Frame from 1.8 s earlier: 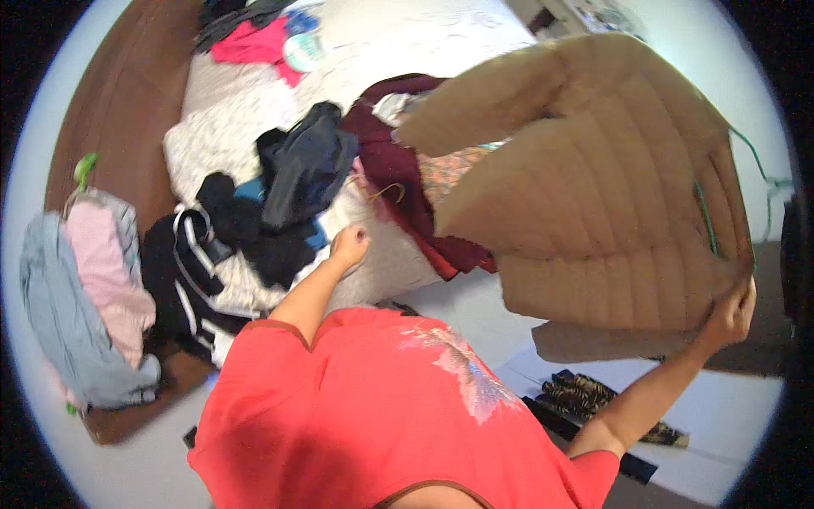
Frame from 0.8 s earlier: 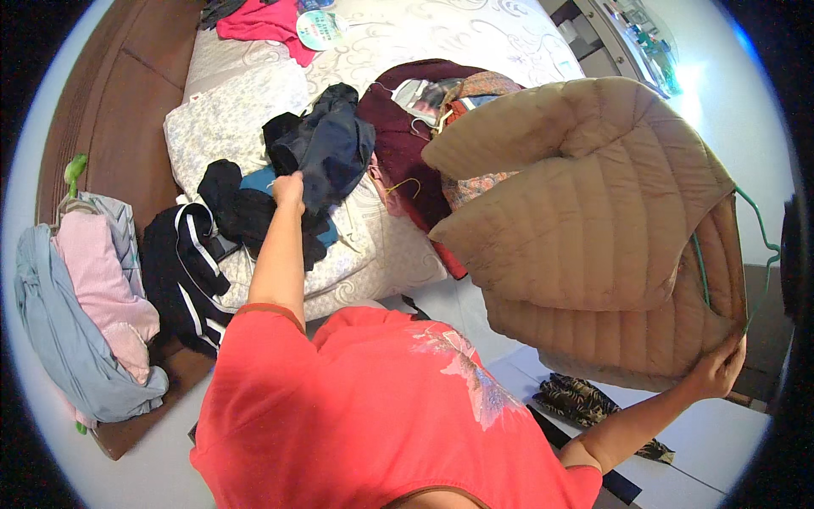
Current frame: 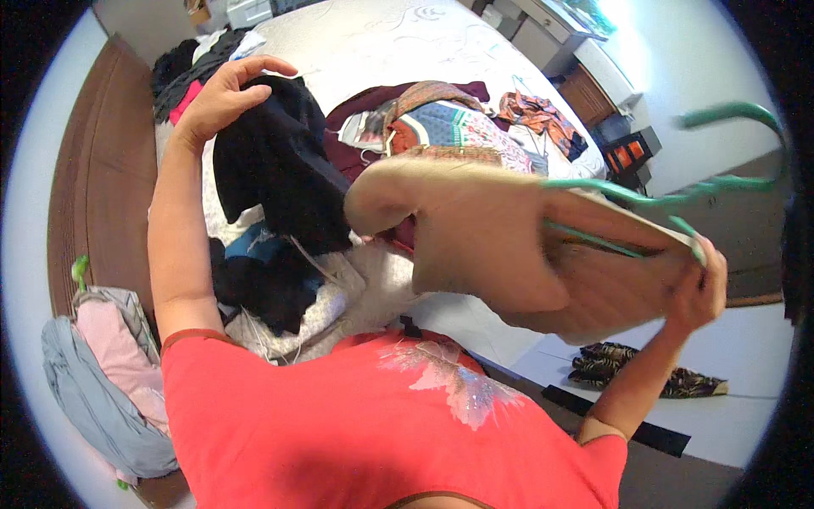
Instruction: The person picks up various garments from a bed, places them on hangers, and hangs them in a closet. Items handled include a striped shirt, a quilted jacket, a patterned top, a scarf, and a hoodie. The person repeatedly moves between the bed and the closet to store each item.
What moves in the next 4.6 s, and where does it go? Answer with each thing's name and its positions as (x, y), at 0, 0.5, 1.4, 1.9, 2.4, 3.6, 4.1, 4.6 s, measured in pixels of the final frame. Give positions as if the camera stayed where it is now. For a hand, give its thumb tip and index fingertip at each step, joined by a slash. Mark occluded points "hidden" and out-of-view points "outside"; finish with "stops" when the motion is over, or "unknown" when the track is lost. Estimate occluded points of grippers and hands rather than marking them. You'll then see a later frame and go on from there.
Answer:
tan quilted jacket on green hanger: (521, 248) (510, 268) (550, 264) (562, 254) (557, 245) (596, 258) (595, 248) (590, 231)
black vest: (280, 159) (481, 131) (486, 94) (420, 93) (374, 121) (464, 174) (472, 121) (475, 133)
left hand: (270, 94)/(291, 76) (494, 68)/(496, 57) (413, 36)/(429, 22) (425, 72)/(418, 46) (413, 58)/(398, 46) (526, 93)/(529, 79) (539, 152)/(524, 85) (554, 12)/(554, 2)
right hand: (699, 252)/(702, 238) (588, 201)/(623, 138) (697, 238)/(712, 225) (707, 251)/(719, 239) (706, 249)/(717, 239) (711, 263)/(723, 264) (711, 264)/(721, 266) (697, 262)/(712, 259)

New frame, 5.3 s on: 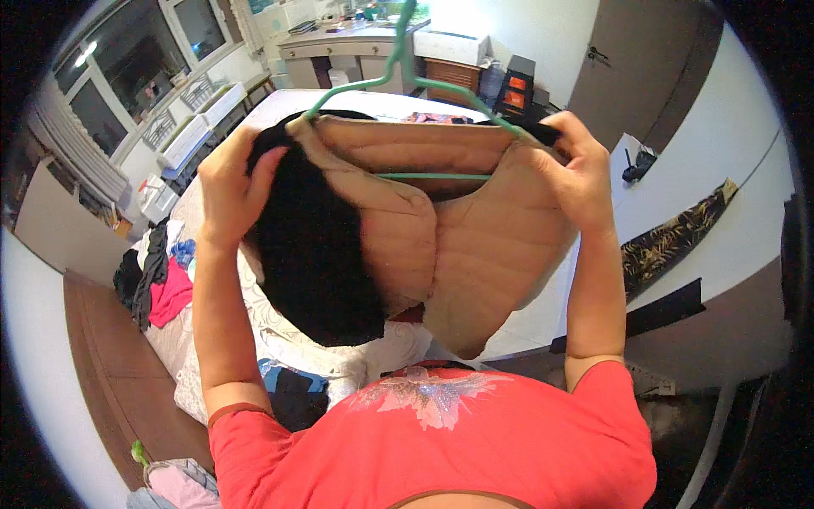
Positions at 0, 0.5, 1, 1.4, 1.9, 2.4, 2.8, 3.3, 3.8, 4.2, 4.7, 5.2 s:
tan quilted jacket on green hanger: (426, 223) (387, 256) (348, 264) (328, 214) (287, 200) (332, 217) (385, 191) (393, 175) (428, 198) (408, 215) (370, 213) (384, 229)
black vest: (315, 242) (359, 142) (253, 277) (257, 281) (325, 225) (333, 240) (425, 236) (436, 225) (393, 215) (390, 239) (425, 231) (433, 239)
left hand: (272, 151)/(264, 140) (203, 188)/(191, 175) (159, 203)/(152, 191) (147, 196)/(139, 187) (162, 183)/(154, 176) (190, 143)/(178, 128) (309, 182)/(267, 172) (292, 172)/(287, 155) (321, 191)/(308, 180) (289, 138)/(280, 133) (258, 154)/(248, 153) (269, 164)/(256, 164)
right hand: (528, 149)/(541, 134) (536, 77)/(554, 81) (482, 141)/(481, 122) (532, 130)/(539, 117) (433, 300)/(431, 289) (438, 71)/(436, 54) (502, 86)/(510, 76) (524, 120)/(530, 111) (542, 138)/(546, 125) (508, 156)/(518, 139) (531, 144)/(515, 152) (542, 151)/(546, 166)

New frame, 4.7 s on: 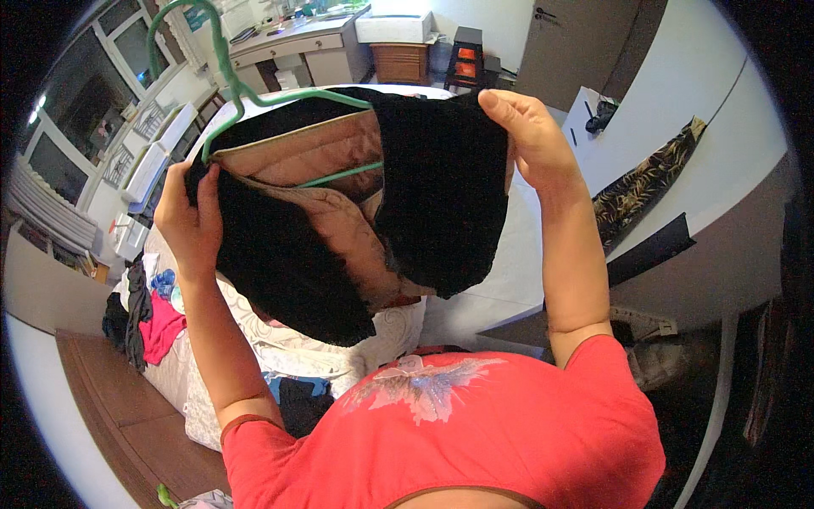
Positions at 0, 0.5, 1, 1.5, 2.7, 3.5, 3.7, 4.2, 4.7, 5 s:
tan quilted jacket on green hanger: (331, 204) (348, 215) (364, 241) (465, 348) (611, 433) (634, 427) (636, 419) (647, 423) (652, 414) (652, 414)
black vest: (388, 210) (399, 215) (359, 267) (468, 331) (570, 467) (622, 423) (623, 415) (625, 426) (627, 417) (619, 420)
left hand: (208, 167)/(199, 168) (221, 174)/(208, 177) (266, 189)/(251, 184) (429, 299)/(433, 266) (574, 382)/(575, 378) (525, 361)/(528, 359) (531, 380)/(531, 377) (538, 395)/(540, 391) (528, 394)/(528, 390) (535, 395)/(535, 394)
right hand: (483, 103)/(468, 114) (497, 109)/(504, 124) (465, 231)/(468, 205) (558, 414)/(564, 391) (608, 464)/(614, 459) (677, 443)/(679, 445) (673, 421)/(678, 430) (688, 433)/(693, 441) (670, 432)/(679, 435) (617, 418)/(621, 408)

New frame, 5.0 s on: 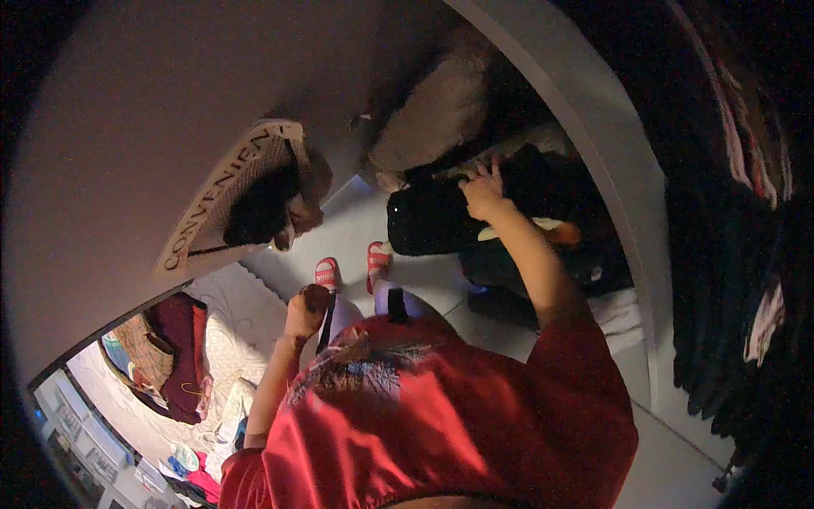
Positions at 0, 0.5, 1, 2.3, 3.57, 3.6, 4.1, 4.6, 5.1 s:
black vest: (471, 210) (472, 188) (484, 183) (484, 183) hidden hidden hidden hidden hidden
brown tweed vest: (144, 352) (144, 352) (144, 352) (144, 352) (144, 352) (144, 352) (138, 351) (110, 453) outside
blue patterned knit vest and red top on cream hanger: (117, 356) (117, 356) (117, 356) (117, 356) (117, 356) (117, 356) (108, 347) (86, 407) (125, 473)
left hand: (323, 300)/(326, 295) (343, 323)/(342, 321) (332, 321)/(332, 323) (293, 341)/(292, 342) (174, 363)/(181, 359) (171, 361)/(179, 357) (149, 371)/(154, 369) (108, 439)/(105, 433) (132, 500)/(123, 496)
right hand: (471, 203)/(466, 186) (500, 149)/(494, 124) (525, 177)/(529, 164) (408, 245)/(407, 238) (322, 271)/(330, 260) (322, 272)/(331, 262) (281, 298)/(288, 290) (238, 312)/(241, 305) (99, 428)/(81, 428)

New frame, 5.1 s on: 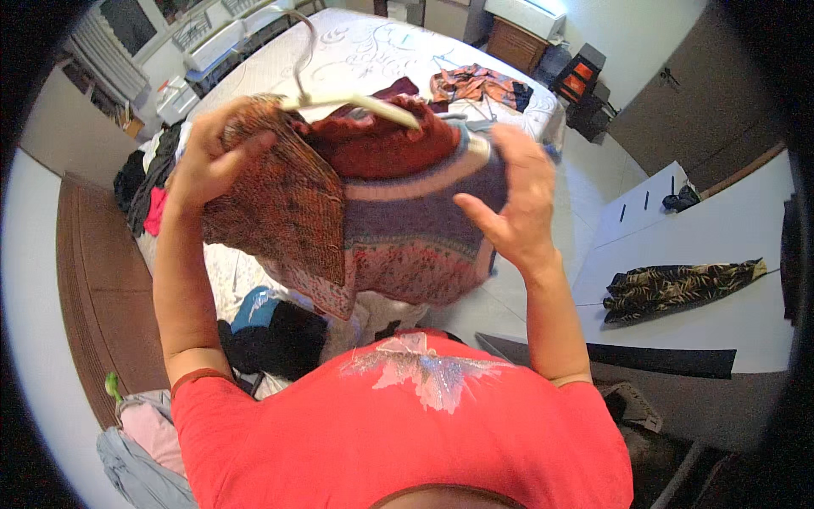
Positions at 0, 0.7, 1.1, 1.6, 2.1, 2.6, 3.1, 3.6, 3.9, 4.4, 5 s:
brown tweed vest: (277, 191) (332, 230) (310, 216) (300, 235) (334, 237) (335, 228) (304, 200) stops
blue patterned knit vest and red top on cream hanger: (401, 210) (423, 258) (431, 250) (463, 164) (538, 147) (564, 156) (535, 169) (512, 187) (502, 184) (501, 190) (526, 163)
left hand: (266, 140)/(270, 113) (325, 196)/(326, 177) (273, 175)/(270, 175) (257, 224)/(252, 225) (261, 267)/(258, 267) (310, 214)/(303, 203) (506, 117)/(517, 102) (440, 174)/(443, 165) (451, 207)/(455, 191) (414, 137)/(409, 115) (398, 60)/(389, 35)
right hand: (479, 187)/(499, 148) (464, 231)/(466, 226) (499, 229)/(502, 226) (588, 139)/(593, 135) (641, 110)/(642, 105) (646, 109)/(653, 114) (622, 113)/(629, 113) (610, 137)/(621, 132) (607, 145)/(617, 134) (596, 169)/(608, 157) (656, 169)/(664, 161)

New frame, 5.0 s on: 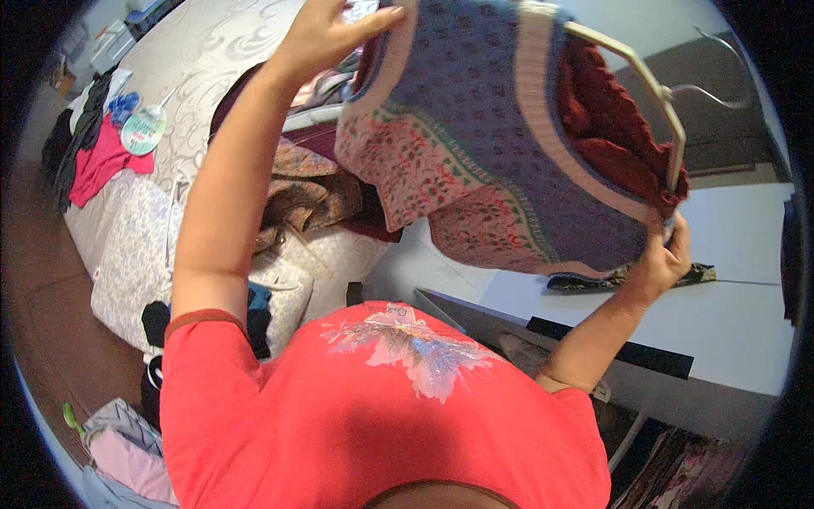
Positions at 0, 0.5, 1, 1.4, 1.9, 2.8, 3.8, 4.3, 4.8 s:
brown tweed vest: (305, 193) (305, 193) (305, 193) (305, 193) (251, 197) (187, 211) (251, 214) (289, 259) (309, 242)
blue patterned knit vest and red top on cream hanger: (502, 146) (467, 158) (445, 151) (519, 147) (553, 152) (382, 220) (388, 238) (390, 311) (374, 315)
left hand: (401, 18)/outside outside (280, 0)/outside (211, 196)/(197, 210) (245, 238)/(233, 267) (199, 143)/(186, 153) (256, 210)/(227, 147) (277, 274)/(250, 250) (268, 300)/(237, 286)
right hand: (650, 211)/(660, 205) (648, 184)/(650, 160) (634, 152)/(638, 148) (669, 189)/(674, 187) (709, 232)/(710, 227) (573, 254)/(583, 221) (460, 259)/(469, 249) (360, 258)/(352, 214) (375, 179)/(370, 164)

